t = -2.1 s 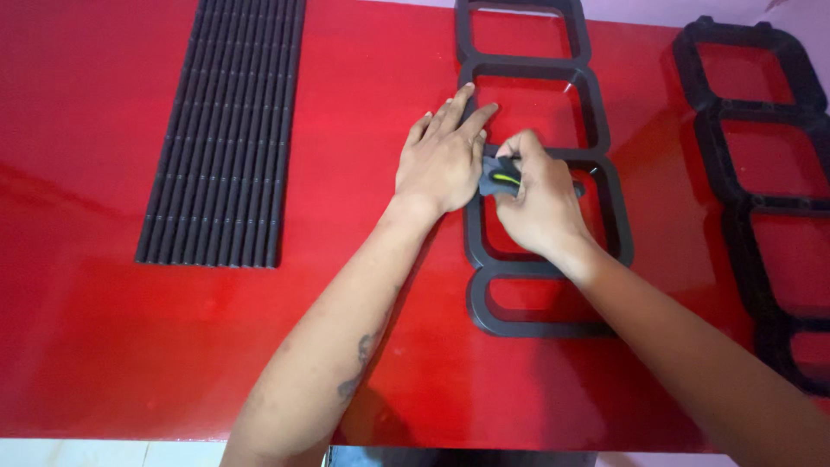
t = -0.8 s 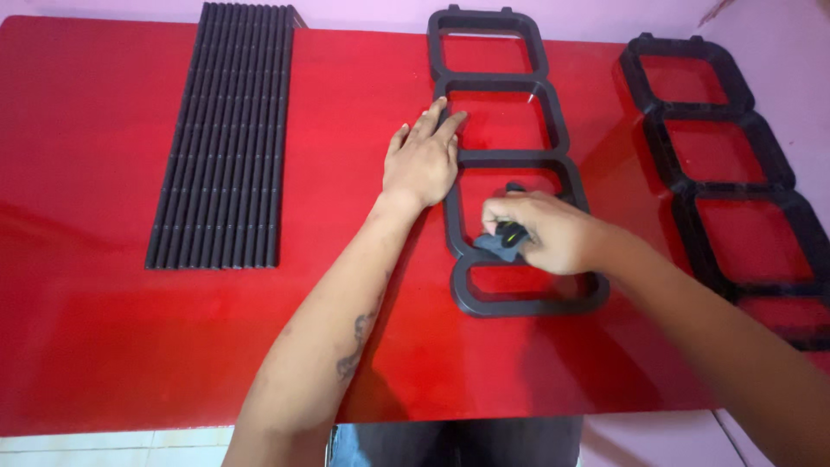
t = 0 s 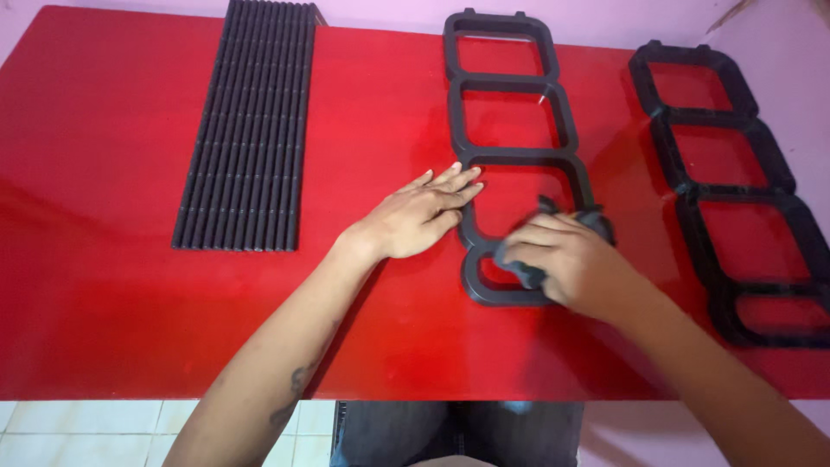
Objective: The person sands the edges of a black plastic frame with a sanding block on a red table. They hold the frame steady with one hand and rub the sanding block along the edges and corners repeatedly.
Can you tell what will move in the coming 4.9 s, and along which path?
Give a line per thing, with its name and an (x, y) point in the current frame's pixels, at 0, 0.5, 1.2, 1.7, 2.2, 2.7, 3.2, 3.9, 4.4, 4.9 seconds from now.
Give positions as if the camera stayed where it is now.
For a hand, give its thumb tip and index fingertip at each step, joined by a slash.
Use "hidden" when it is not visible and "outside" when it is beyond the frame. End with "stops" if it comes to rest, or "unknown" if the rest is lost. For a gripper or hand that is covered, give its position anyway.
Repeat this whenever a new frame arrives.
grey, black and yellow sanding pad: (534, 259) (511, 251) (546, 252) (540, 251) (534, 253) (526, 256) (513, 248) (503, 242) stops
left hand: (451, 217)/(478, 187) (480, 284)/(491, 198) (486, 284)/(493, 194) (489, 285)/(493, 190) (490, 289)/(496, 194) (483, 293)/(468, 165) (488, 293)/(456, 158) (483, 293)/(447, 156) (489, 293)/(452, 161) (490, 293)/(450, 160)
right hand: (549, 276)/(511, 259) (511, 267)/(488, 234) (556, 269)/(514, 241) (547, 264)/(511, 241) (541, 263)/(503, 242) (533, 267)/(505, 245) (539, 264)/(499, 242) (519, 252)/(484, 231) (518, 244)/(485, 226) (522, 250)/(491, 229)

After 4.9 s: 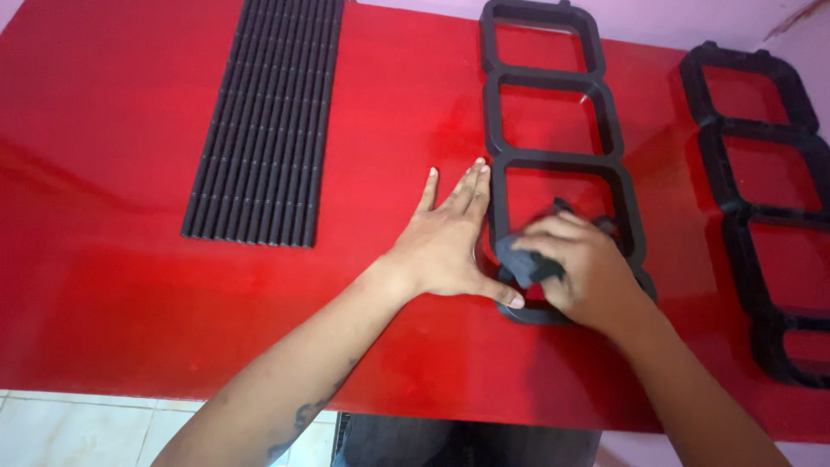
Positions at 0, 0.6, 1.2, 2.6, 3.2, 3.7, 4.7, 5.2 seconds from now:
grey, black and yellow sanding pad: (532, 259) (529, 243) (537, 255) (532, 270) (534, 273) (553, 269) (534, 285) (552, 303)
left hand: (512, 313)/(480, 169) (510, 317)/(483, 175) (513, 313)/(486, 166) (497, 324)/(526, 200) (511, 321)/(541, 247) (513, 322)/(540, 248) (497, 315)/(540, 229) (495, 317)/(533, 233)
right hand: (548, 270)/(518, 246) (546, 259)/(516, 231) (558, 279)/(520, 253) (529, 297)/(514, 263) (530, 283)/(540, 269) (540, 280)/(554, 273) (533, 304)/(510, 273) (566, 338)/(528, 307)

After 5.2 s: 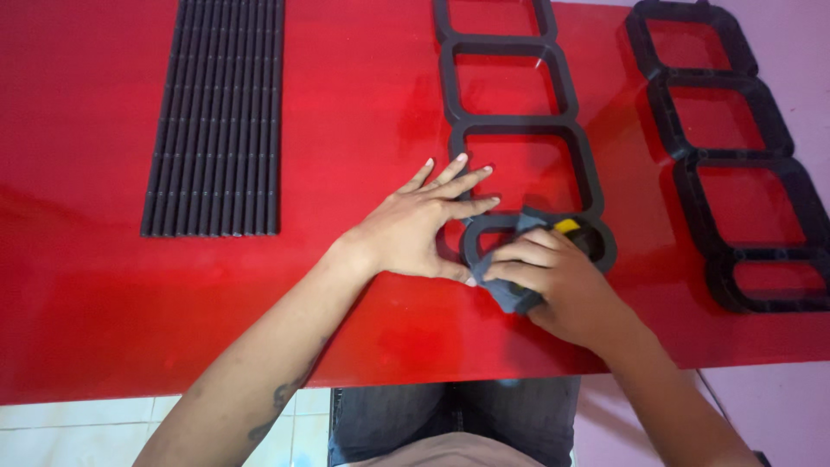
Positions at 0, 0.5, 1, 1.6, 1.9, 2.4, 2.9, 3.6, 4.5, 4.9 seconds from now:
black plastic ladder-shaped frame: (514, 122) (517, 121) (516, 126) (513, 127) (514, 122) (515, 121) (511, 113) (518, 120) (526, 128) (487, 133)
grey, black and yellow sanding pad: (517, 272) (516, 270) (581, 241) (579, 229) (552, 225) (639, 253) (609, 268) (584, 240) (620, 279) (655, 235)
left hand: (463, 292)/(494, 205) (463, 288)/(495, 206) (493, 292)/(499, 177) (516, 286)/(522, 180) (513, 283)/(523, 197) (515, 277)/(523, 197) (554, 275)/(557, 192) (547, 285)/(557, 185) (542, 300)/(551, 178) (455, 301)/(489, 216)
right hand: (535, 305)/(495, 279) (516, 305)/(492, 284) (581, 259)/(564, 227) (590, 238)/(567, 214) (566, 240)/(543, 212) (644, 267)/(628, 235) (622, 294)/(600, 251) (586, 250)/(568, 232) (637, 297)/(604, 261) (657, 228)/(671, 216)

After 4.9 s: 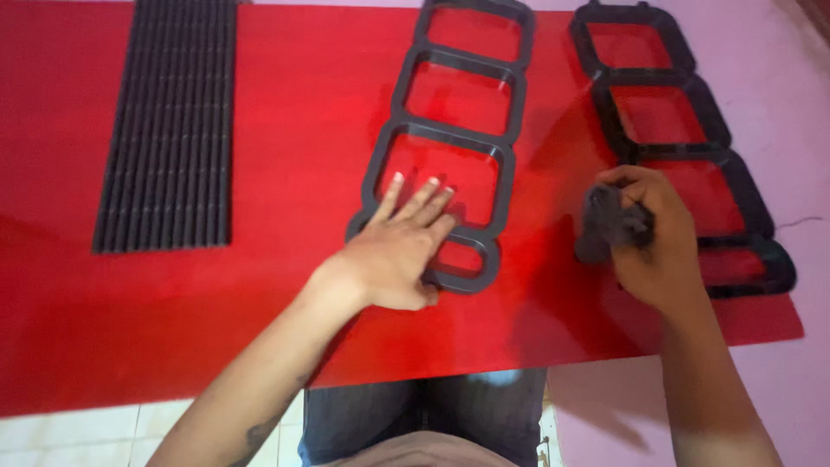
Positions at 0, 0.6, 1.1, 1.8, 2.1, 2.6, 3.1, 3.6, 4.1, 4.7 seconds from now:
black plastic ladder-shaped frame: (449, 134) (424, 127) (420, 129) (436, 142) (429, 138) (435, 134) (438, 136) (434, 133) (428, 127) (439, 129)
grey, black and yellow sanding pad: (611, 224) (452, 229) (459, 222) (451, 238) (457, 233) (445, 226) (450, 233) (445, 233) (446, 229) (454, 239)
left hand: (426, 298)/(455, 214) (427, 273)/(405, 203) (422, 273)/(399, 207) (415, 279)/(399, 211) (410, 285)/(395, 193) (407, 277)/(372, 175) (408, 282)/(396, 198) (407, 279)/(403, 213) (401, 280)/(400, 205) (403, 282)/(416, 219)
right hand: (613, 218)/(623, 206) (465, 248)/(445, 225) (475, 231)/(440, 211) (451, 257)/(431, 238) (470, 240)/(433, 215) (455, 248)/(416, 235) (450, 253)/(421, 238) (448, 252)/(417, 237) (446, 243)/(418, 228) (456, 255)/(426, 238)

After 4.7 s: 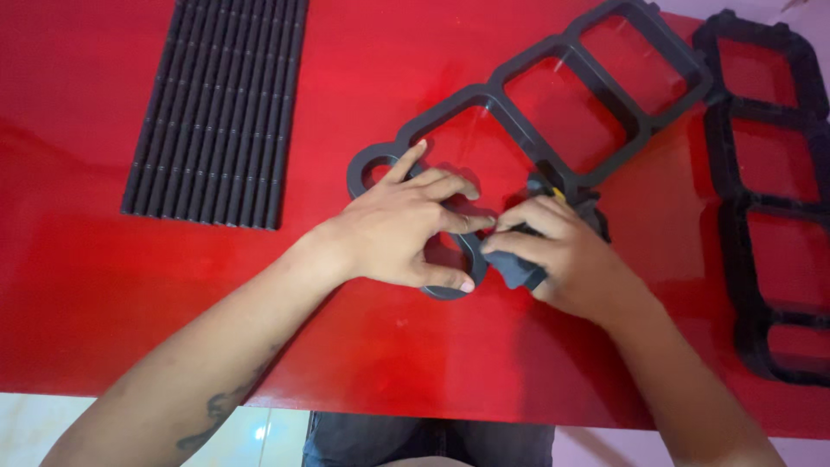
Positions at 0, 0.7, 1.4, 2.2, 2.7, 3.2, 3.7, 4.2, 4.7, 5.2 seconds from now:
black plastic ladder-shaped frame: (532, 135) (528, 136) (522, 116) (523, 122) (523, 125) (521, 130) (524, 135) (536, 128) (563, 110) (567, 102)
grey, black and yellow sanding pad: (523, 257) (542, 253) (523, 258) (535, 256) (541, 262) (530, 267) (527, 280) (531, 278) (548, 255) (561, 252)
left hand: (462, 295)/(485, 229) (463, 292)/(478, 227) (485, 281)/(495, 217) (484, 286)/(493, 231) (484, 290)/(494, 186) (482, 294)/(492, 177) (482, 296)/(490, 193) (476, 310)/(493, 228) (504, 275)/(510, 203) (513, 269)/(522, 195)
right hand: (520, 274)/(494, 251) (530, 264)/(504, 245) (524, 269)/(509, 234) (531, 273)/(510, 242) (544, 274)/(515, 244) (534, 279)/(503, 250) (531, 290)/(495, 268) (541, 284)/(516, 252) (541, 252)/(536, 227) (543, 245)/(545, 221)

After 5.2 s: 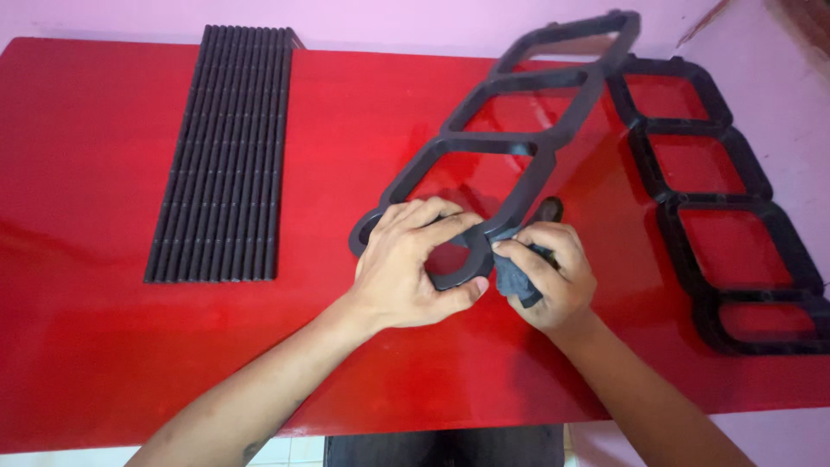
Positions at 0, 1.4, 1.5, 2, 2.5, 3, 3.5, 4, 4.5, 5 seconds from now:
black plastic ladder-shaped frame: (499, 143) (517, 144) (527, 156) (538, 164) (535, 164) (534, 164) (523, 158) stops
grey, black and yellow sanding pad: (521, 269) (525, 273) (552, 267) (524, 268) (526, 269) (526, 269) (539, 264) stops
left hand: (478, 289)/(477, 223) (474, 290)/(479, 227) (468, 289)/(480, 227) (480, 297)/(492, 226) (476, 292)/(486, 219) (470, 312)/(490, 229) (454, 311)/(490, 229) stops
right hand: (506, 264)/(501, 243) (513, 265)/(506, 245) (537, 268)/(531, 244) (505, 277)/(510, 259) (506, 284)/(502, 270) (501, 274)/(501, 272) (533, 292)/(529, 252) (519, 278)/(537, 252) (530, 297)/(533, 247) (519, 298)/(523, 253)

